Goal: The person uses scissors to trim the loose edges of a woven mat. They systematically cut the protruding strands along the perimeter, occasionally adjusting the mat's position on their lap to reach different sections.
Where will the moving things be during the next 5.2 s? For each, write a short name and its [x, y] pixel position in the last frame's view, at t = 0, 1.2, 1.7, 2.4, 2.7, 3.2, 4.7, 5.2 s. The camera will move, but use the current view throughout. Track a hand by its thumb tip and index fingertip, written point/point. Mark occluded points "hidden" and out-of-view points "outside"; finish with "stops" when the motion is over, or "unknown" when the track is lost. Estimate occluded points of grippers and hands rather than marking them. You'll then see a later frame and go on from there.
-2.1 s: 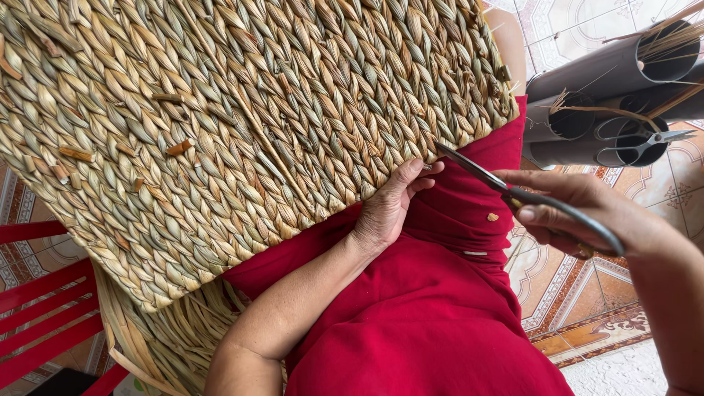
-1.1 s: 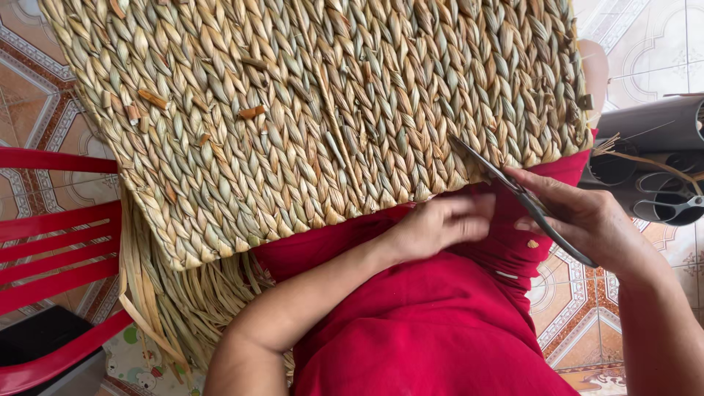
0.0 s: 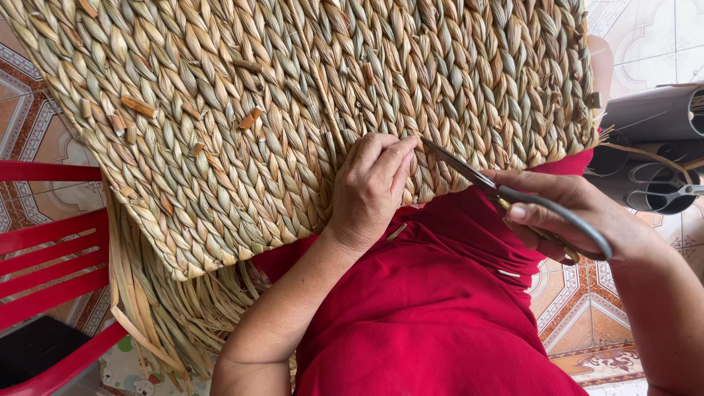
woven straw mat: [313, 88] [314, 68] [314, 63] [235, 6] [295, 60] [334, 97] [333, 85] [327, 104]
large gray-handled scissors: [504, 194] [538, 162] [548, 160] [600, 92] [634, 146] [621, 132] [624, 124] [666, 137]
left hand: [412, 156]/[414, 140] [361, 159]/[351, 161] [48, 67]/[4, 61] outside outside [91, 88]/[48, 55] [352, 86]/[362, 89] [371, 97]/[363, 95]
right hand: [513, 212]/[482, 179] [533, 191]/[540, 139] [533, 188]/[535, 145] [598, 57]/[589, 50] [628, 111]/[619, 102] [592, 152]/[608, 121] [598, 145]/[617, 116] [616, 159]/[629, 147]

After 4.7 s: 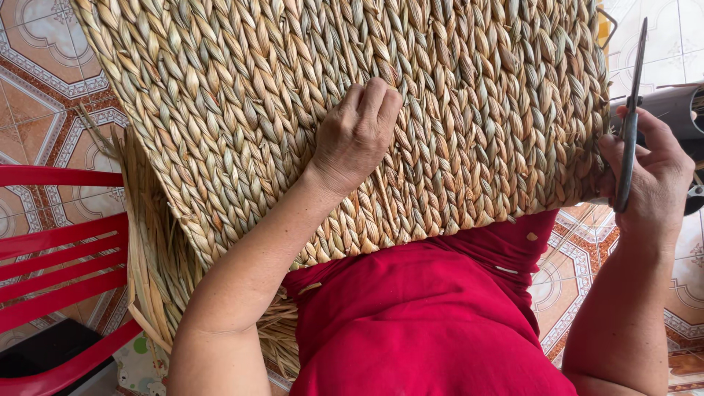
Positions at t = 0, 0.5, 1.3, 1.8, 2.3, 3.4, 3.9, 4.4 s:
woven straw mat: [357, 93] [353, 110] [363, 117] [359, 96] [342, 105] outside [433, 40] [433, 49]
large gray-handled scissors: [631, 121] [672, 132] [473, 162] [488, 132] [538, 132] outside [635, 18] [616, 36]
left hand: [375, 94]/[385, 96] [393, 103]/[386, 101] [385, 117]/[393, 120] [332, 193]/[287, 133] [155, 195]/[167, 179] [241, 69]/[250, 66] [282, 100]/[290, 113] [287, 94]/[293, 98]
right hand: [608, 142]/[624, 115] [626, 154]/[637, 143] [489, 196]/[481, 147] [498, 168]/[504, 126] [513, 157]/[529, 116] outside [611, 34]/[651, 11] [599, 49]/[629, 28]

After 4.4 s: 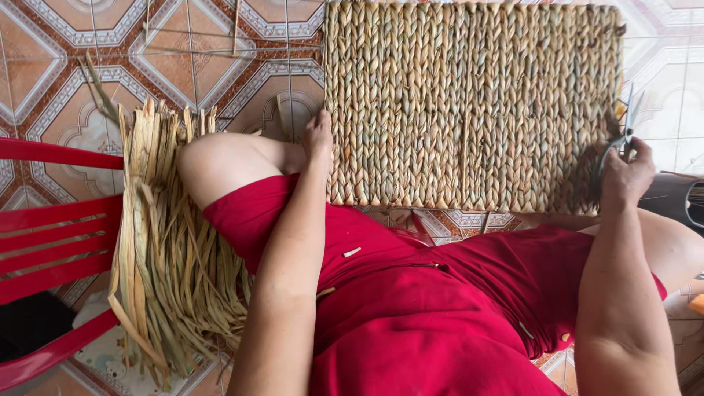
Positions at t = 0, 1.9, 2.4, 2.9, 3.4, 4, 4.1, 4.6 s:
woven straw mat: [471, 107] [477, 128] [477, 116] [477, 111] [472, 110] [469, 119] [466, 117] [430, 106]
left hand: [321, 110]/[324, 113] [323, 119]/[330, 119] [331, 116]/[340, 117] [328, 128]/[333, 131] [326, 134]/[326, 129] [325, 133]/[322, 126] [324, 130]/[322, 123] [278, 107]/[282, 102]
right hand: [609, 146]/[635, 135] [551, 183]/[616, 151] [347, 177]/[356, 132] [378, 115]/[403, 74] [347, 98]/[366, 52] [459, 108]/[492, 75] [550, 100]/[598, 80] [564, 135]/[584, 132]

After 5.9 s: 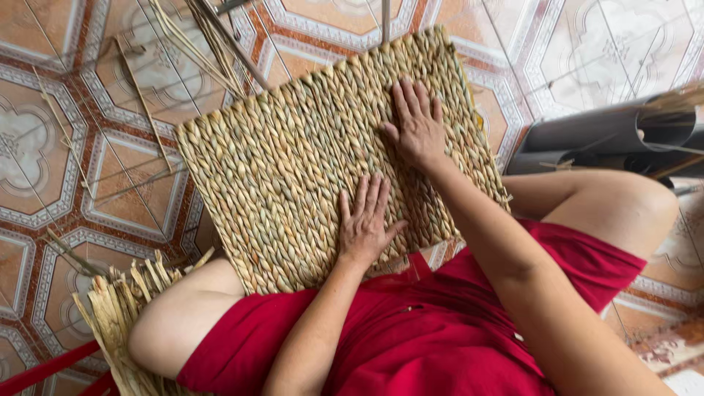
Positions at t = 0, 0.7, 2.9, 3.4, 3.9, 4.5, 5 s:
woven straw mat: [341, 165] [339, 160] [380, 152] stops
left hand: [407, 223]/[386, 179] [203, 200]/[207, 197] [371, 170]/[373, 164] [438, 72]/[437, 70] [442, 60]/[434, 59] [436, 40]/[428, 45] [432, 41]/[428, 41]
right hand: [381, 124]/[399, 84] [489, 112]/[483, 106] unknown

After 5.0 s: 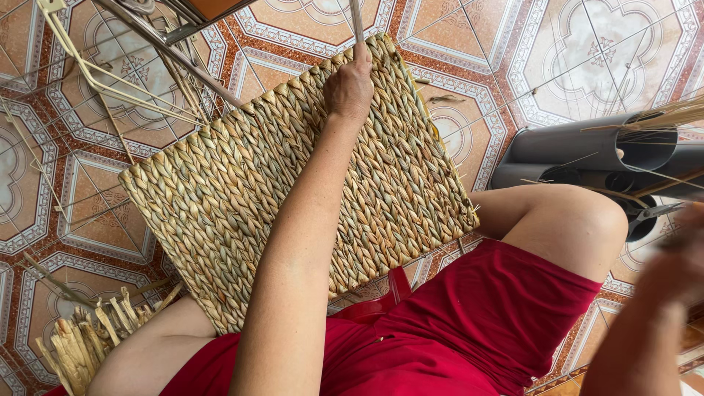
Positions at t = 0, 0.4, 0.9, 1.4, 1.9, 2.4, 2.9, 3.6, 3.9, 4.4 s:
woven straw mat: [304, 185] [304, 185] [304, 185] [304, 185] [304, 185] [304, 185] [304, 185] [295, 180] [282, 173] [259, 172]
large gray-handled scissors: hidden [422, 112] [407, 102] [432, 108] [416, 139] [413, 140] [483, 105] [453, 142] [471, 137] [469, 138]
left hand: [367, 57]/[364, 56] [361, 55]/[359, 61] [363, 57]/[360, 62] [303, 58]/[307, 60] [361, 98]/[364, 99] [359, 98]/[369, 90] [311, 88]/[311, 95] [154, 236]/[174, 237] [138, 236]/[155, 226] [98, 242]/[112, 223]

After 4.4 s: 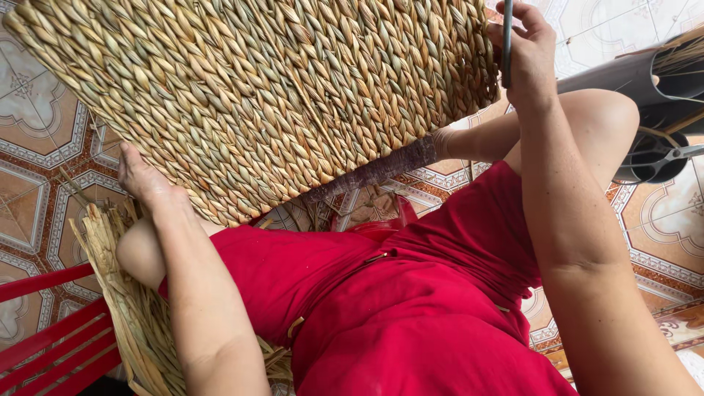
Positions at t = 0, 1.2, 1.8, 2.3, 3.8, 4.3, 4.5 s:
woven straw mat: [275, 61] [273, 126] [294, 123] [298, 125] [300, 119] [315, 116] [318, 109]
large gray-handled scissors: [507, 33] [517, 51] [537, 194] [503, 211] [549, 182] [551, 179] [556, 189]
left hand: [117, 145]/[129, 129] [370, 202]/[370, 193] [447, 182]/[439, 187] [448, 181]/[439, 185] [503, 133]/[505, 117] [504, 121]/[500, 119] [493, 138]/[509, 124]
right hand: [495, 25]/[500, 7] [512, 90]/[526, 48] [544, 223]/[549, 174] [518, 240]/[509, 194] [536, 214]/[562, 169] [540, 214]/[564, 167] [550, 227]/[563, 177]

